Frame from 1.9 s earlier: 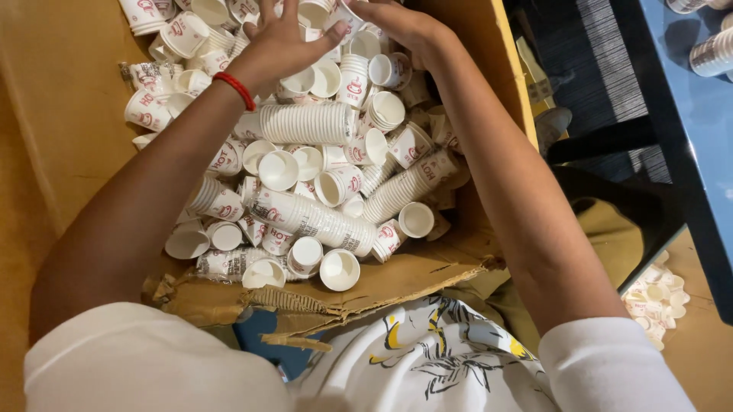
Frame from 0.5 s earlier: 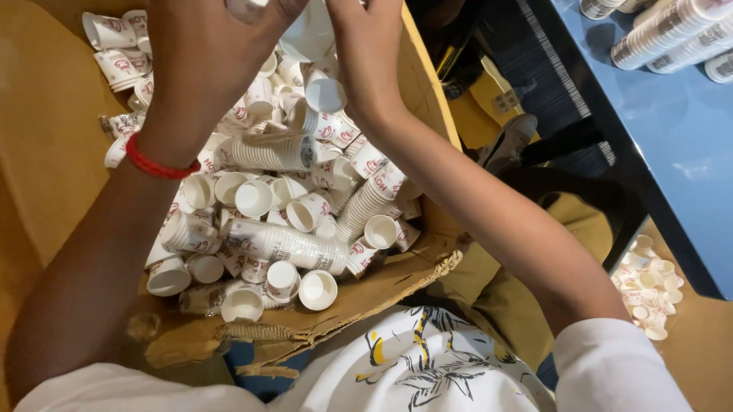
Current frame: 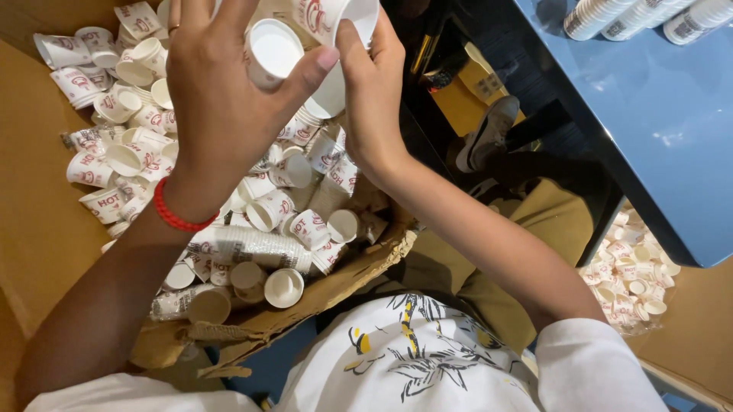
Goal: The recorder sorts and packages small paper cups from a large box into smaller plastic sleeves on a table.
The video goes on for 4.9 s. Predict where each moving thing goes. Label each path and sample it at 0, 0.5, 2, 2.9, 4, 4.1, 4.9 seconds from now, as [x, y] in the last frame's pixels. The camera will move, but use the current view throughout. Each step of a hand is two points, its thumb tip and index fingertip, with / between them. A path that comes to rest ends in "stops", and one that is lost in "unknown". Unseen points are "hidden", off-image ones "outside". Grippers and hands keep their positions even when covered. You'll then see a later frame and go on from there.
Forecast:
stack of nested paper cups: hidden hidden outside outside [732, 188] [732, 193] [703, 170]
short stack of paper cups: hidden hidden [717, 120] [711, 158] [728, 154] [721, 160] hidden
left hand: [326, 68]/outside [629, 139]/[694, 13] [679, 154]/outside [672, 180]/[731, 153] outside [722, 187]/outside [650, 204]/[702, 140]
right hand: [349, 24]/[330, 10] [638, 98]/[633, 65] [720, 135]/outside [732, 165]/outside [720, 187]/outside [724, 194]/outside [715, 181]/outside

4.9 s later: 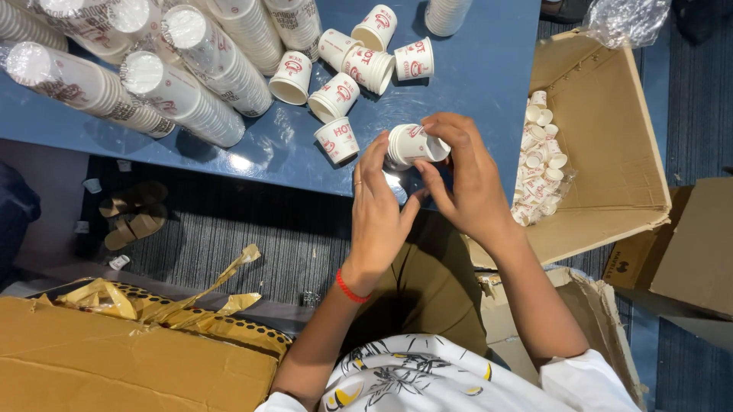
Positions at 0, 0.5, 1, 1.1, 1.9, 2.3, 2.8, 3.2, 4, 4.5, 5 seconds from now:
stack of nested paper cups: [415, 145] [394, 141] [391, 144] [391, 144] [391, 144] [392, 141] [389, 143] [382, 139] [382, 139] [398, 138] [394, 144]
short stack of paper cups: [370, 68] [370, 68] [361, 60] [363, 58] [406, 123] hidden hidden hidden hidden hidden hidden
white paper cup with red print: [415, 59] [415, 59] [415, 59] [415, 59] [415, 59] [415, 59] [415, 59] [415, 59] [417, 97] [431, 122] [402, 135]
white paper cup with red print: [333, 97] [333, 97] [341, 87] [339, 90] [324, 121] [375, 112] [396, 133] [390, 129] hidden hidden hidden
white paper cup with red print: [337, 140] [337, 140] [330, 143] [328, 144] [317, 150] [345, 156] [331, 184] [331, 190] [372, 139] hidden hidden
left hand: [417, 190]/[383, 138] [368, 179]/[357, 141] [361, 97]/[337, 65] [354, 105]/[331, 71] [335, 135]/[302, 112] [391, 147]/[353, 106] [337, 150]/[311, 137] [338, 156]/[297, 150] [407, 144]/[369, 107] [427, 149]/[398, 119] [348, 150]/[322, 104]
right hand: [419, 161]/[432, 126] [395, 156]/[390, 123] [373, 73]/[369, 53] [365, 73]/[370, 48] [399, 146]/[445, 101] [383, 161]/[412, 111] [384, 170]/[403, 108] [446, 100]/[426, 66] [412, 114]/[420, 69] [422, 135]/[460, 90] [386, 48]/outside

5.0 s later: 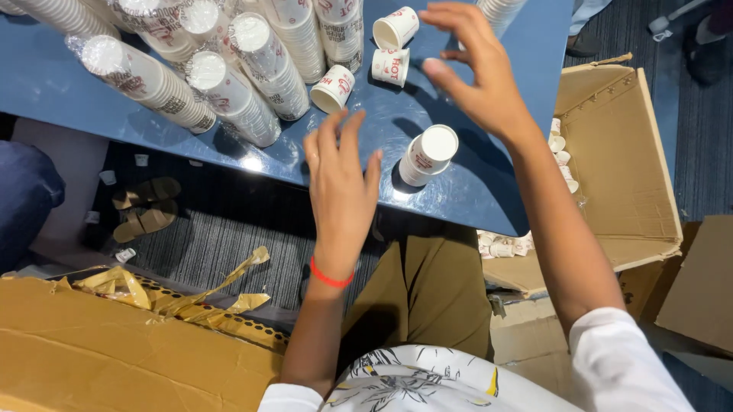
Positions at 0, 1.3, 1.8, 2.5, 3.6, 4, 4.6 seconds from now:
white paper cup with red print: [332, 88] [435, 145] hidden hidden hidden hidden hidden
white paper cup with red print: [395, 27] [491, 117] [457, 109] [485, 144] hidden hidden hidden
white paper cup with red print: [391, 65] [506, 140] [444, 150] hidden hidden hidden hidden
clear plastic sleeve: hidden hidden hidden hidden hidden [425, 5] [548, 119]
left hand: [381, 158]/[363, 113] [457, 163]/[429, 128] [458, 166]/[414, 116] [456, 168]/[429, 127] [385, 180]/[359, 112] [390, 173]/[363, 111] [389, 205]/[387, 190]
right hand: [430, 66]/[430, 18] [518, 136]/[494, 98] [422, 162]/[445, 124] [472, 159]/[484, 118] [412, 61]/[400, 42] [411, 49]/[400, 21] [538, 178]/[544, 149]

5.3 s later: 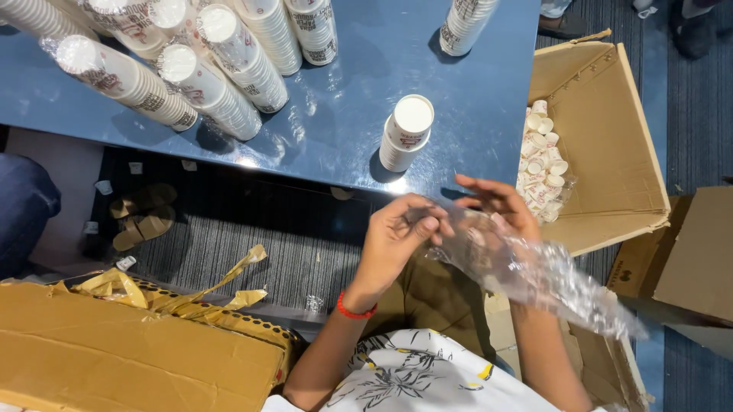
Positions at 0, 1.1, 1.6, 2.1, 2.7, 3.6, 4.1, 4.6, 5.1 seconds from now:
stack of nested paper cups: [405, 133] [412, 144] [404, 140] [407, 147] [436, 182] [387, 160] [380, 132] [288, 52] [300, 73]
clear plastic sleeve: [527, 269] [446, 144] [404, 116] [407, 147] [441, 180] [387, 160] [380, 132] [288, 52] [300, 73]
tall wrapped stack of cups: [466, 26] [466, 26] [466, 26] [466, 26] [466, 26] [466, 26] [466, 26] [466, 26] [420, 20]
left hand: [435, 221]/[439, 213] [380, 157]/[385, 136] [407, 199]/[386, 181] [433, 226]/[422, 233] [447, 205]/[420, 167] [410, 175]/[395, 164] [342, 152]/[315, 127] [355, 121]/[311, 82] [354, 114]/[315, 78]
right hand: [490, 218]/[479, 192] [432, 156]/[440, 143] [420, 196]/[429, 174] [446, 188]/[464, 202] [484, 186]/[471, 178] [435, 192]/[491, 131] [400, 156]/[454, 131] [298, 65]/[296, 20] [409, 20]/outside

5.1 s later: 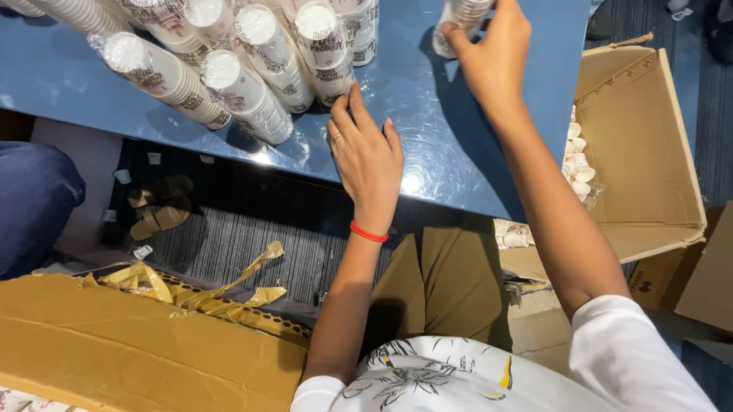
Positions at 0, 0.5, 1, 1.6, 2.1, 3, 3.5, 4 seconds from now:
tall wrapped stack of cups: [463, 25] [384, 25] hidden hidden hidden hidden hidden hidden
bunch of loose paper cups: hidden hidden hidden hidden hidden [551, 188] [595, 196] [649, 205]
crumpled clear plastic sleeve: hidden hidden hidden hidden hidden hidden [565, 184] [600, 181]
left hand: [387, 121]/[351, 83] [388, 123]/[362, 88] [415, 153]/[402, 144] [563, 229]/[558, 206] [525, 202]/[488, 198] [544, 181]/[526, 185] [591, 185]/[574, 181] [645, 200]/[629, 186]
right hand: [448, 24]/outside [411, 61]/[442, 14] [593, 204]/[598, 198] [586, 198]/[593, 202] [572, 180]/[587, 177] [561, 185]/[551, 186] [607, 194]/[616, 181] [667, 212]/[685, 198]

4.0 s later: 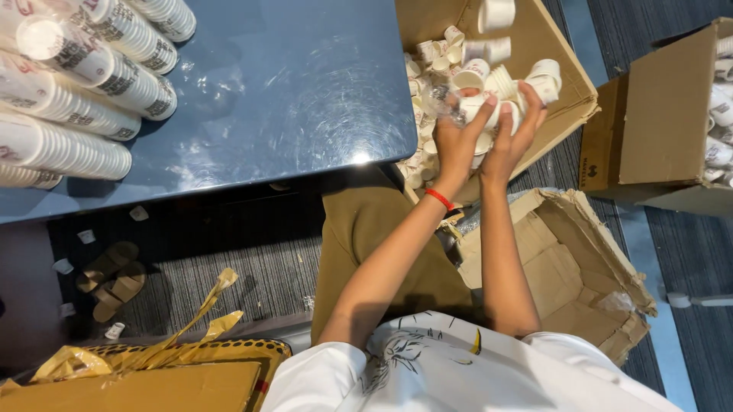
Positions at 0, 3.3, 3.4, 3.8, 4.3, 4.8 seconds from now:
short stack of paper cups: hidden [246, 114] [246, 114] [259, 118] [279, 128] [268, 124]
short stack of paper cups: hidden hidden hidden [327, 104] [362, 86] [367, 151]
white paper cup with red print: hidden [294, 92] [294, 92] [294, 92] [323, 82] [299, 173]
bunch of loose paper cups: [493, 105] [206, 22] stops
crumpled clear plastic sleeve: [441, 101] [129, 160] stops
left hand: [489, 102]/[476, 94] [228, 125]/[198, 101] [236, 128]/[206, 105] [282, 136]/[255, 100] [300, 142]/[263, 102] [343, 170]/[290, 140]
right hand: [506, 105]/[521, 85] outside unknown

